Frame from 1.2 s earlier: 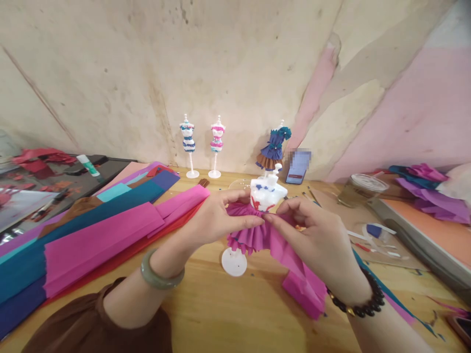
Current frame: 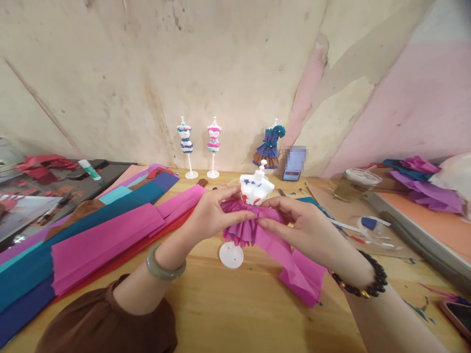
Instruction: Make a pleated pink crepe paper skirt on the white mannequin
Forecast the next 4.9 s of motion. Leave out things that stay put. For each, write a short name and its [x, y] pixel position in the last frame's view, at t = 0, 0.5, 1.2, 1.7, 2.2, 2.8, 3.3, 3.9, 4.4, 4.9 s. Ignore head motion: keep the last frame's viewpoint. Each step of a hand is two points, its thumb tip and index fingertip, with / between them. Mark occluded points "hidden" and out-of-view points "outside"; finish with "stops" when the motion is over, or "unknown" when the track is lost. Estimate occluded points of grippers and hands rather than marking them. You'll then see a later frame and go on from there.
white mannequin with red and blue marks: [255, 193] [255, 194] [254, 194] [258, 194] [258, 194] [263, 196] [265, 196] [262, 196] [255, 194] [257, 193]
left hand: [256, 216]/[258, 195] [257, 215]/[259, 199] [255, 217]/[239, 192] [253, 214]/[248, 201] [253, 213]/[248, 201] [257, 218]/[249, 204] [259, 215]/[252, 204] [259, 213]/[250, 201] [253, 211]/[249, 199] [252, 210]/[246, 199]
right hand: [262, 220]/[255, 213] [265, 220]/[257, 222] [263, 222]/[256, 221] [269, 220]/[261, 224] [266, 221]/[256, 223] [263, 218]/[262, 229] [267, 217]/[267, 230] [265, 217]/[269, 228] [264, 220]/[252, 221] [265, 219]/[254, 222]

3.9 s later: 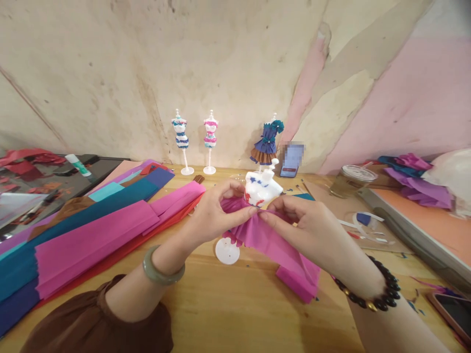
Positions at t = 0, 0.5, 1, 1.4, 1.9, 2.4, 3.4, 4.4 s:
right hand: [264, 214]/[268, 225] [263, 217]/[251, 218] [264, 216]/[253, 220] [263, 214]/[258, 220] [261, 212]/[258, 221] [259, 211]/[266, 222] [259, 213]/[256, 216] [261, 212]/[252, 217]

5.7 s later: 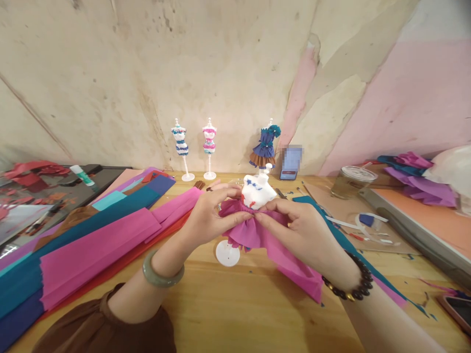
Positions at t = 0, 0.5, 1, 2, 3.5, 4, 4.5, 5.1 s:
white mannequin with red and blue marks: [257, 197] [259, 196] [259, 197] [266, 201] [266, 197] [255, 192] stops
pink crepe paper skirt strip: [272, 247] [273, 245] [270, 244] [268, 239] [277, 247] [273, 243] stops
left hand: [252, 215]/[249, 201] [254, 216]/[250, 203] [253, 211]/[249, 206] [241, 191]/[250, 201] [256, 219]/[259, 207] [246, 211]/[250, 200] stops
right hand: [258, 215]/[253, 221] [258, 214]/[252, 207] [257, 217]/[256, 218] [269, 200]/[269, 213] [268, 201]/[261, 222] [256, 215]/[258, 217] [255, 218]/[259, 223] [257, 214]/[252, 218]

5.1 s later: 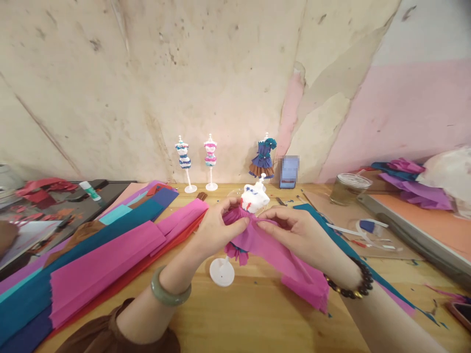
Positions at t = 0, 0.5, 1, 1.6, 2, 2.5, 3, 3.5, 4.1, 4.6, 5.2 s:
left hand: [249, 219]/[250, 209] [251, 220]/[250, 212] [253, 222]/[252, 210] [256, 224]/[255, 209] [256, 217]/[255, 211] [252, 216]/[257, 207] [253, 221]/[258, 214] [252, 222]/[257, 211] [251, 222]/[255, 214] [254, 224]/[253, 219] [257, 224]/[262, 214]

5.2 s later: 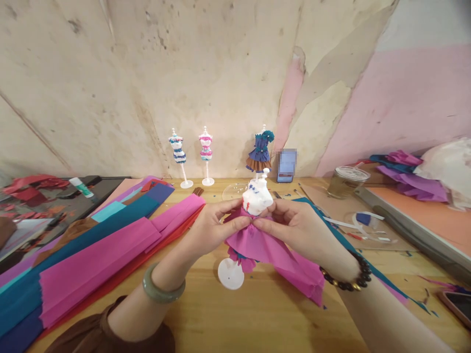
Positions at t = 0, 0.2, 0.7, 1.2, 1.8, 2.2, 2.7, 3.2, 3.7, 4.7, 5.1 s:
white mannequin with red and blue marks: [257, 201] [258, 202] [256, 202] [240, 193] [236, 195] [243, 197] [250, 200] stops
pink crepe paper skirt strip: [272, 252] [273, 253] [272, 255] [250, 233] [240, 228] [249, 241] [255, 251] [259, 254] [260, 254] [264, 242] [258, 238]
left hand: [252, 220]/[258, 209] [255, 222]/[260, 211] [254, 218]/[259, 206] [243, 206]/[243, 204] [239, 206]/[243, 205] [242, 212]/[247, 203] [249, 220]/[241, 215] [247, 218]/[253, 208] [247, 222]/[251, 208] [248, 218]/[255, 208] [246, 219]/[248, 198]
right hand: [253, 220]/[258, 225] [252, 221]/[257, 223] [250, 221]/[258, 225] [243, 239]/[237, 229] [250, 248]/[231, 242] [259, 217]/[256, 209] [252, 219]/[255, 197] [252, 218]/[254, 197] [255, 216]/[252, 203] [252, 220]/[249, 226] [254, 221]/[247, 224]

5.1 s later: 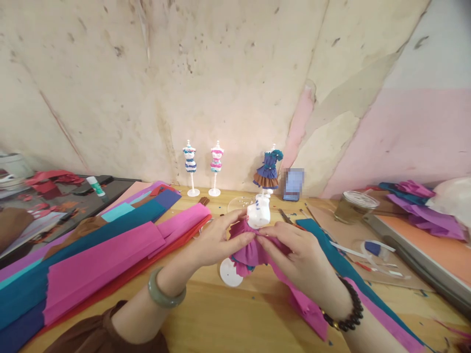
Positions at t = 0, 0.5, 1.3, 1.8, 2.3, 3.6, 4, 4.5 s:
pink crepe paper skirt strip: [265, 256] [268, 260] [267, 266] [270, 265] [271, 264] [269, 266] [271, 267] [268, 270]
left hand: [254, 235]/[256, 214] [252, 232]/[260, 227] [251, 228]/[259, 225] [252, 236]/[261, 223] [254, 235]/[264, 221] [251, 226]/[259, 219] [252, 234]/[262, 221] [249, 232]/[260, 221]

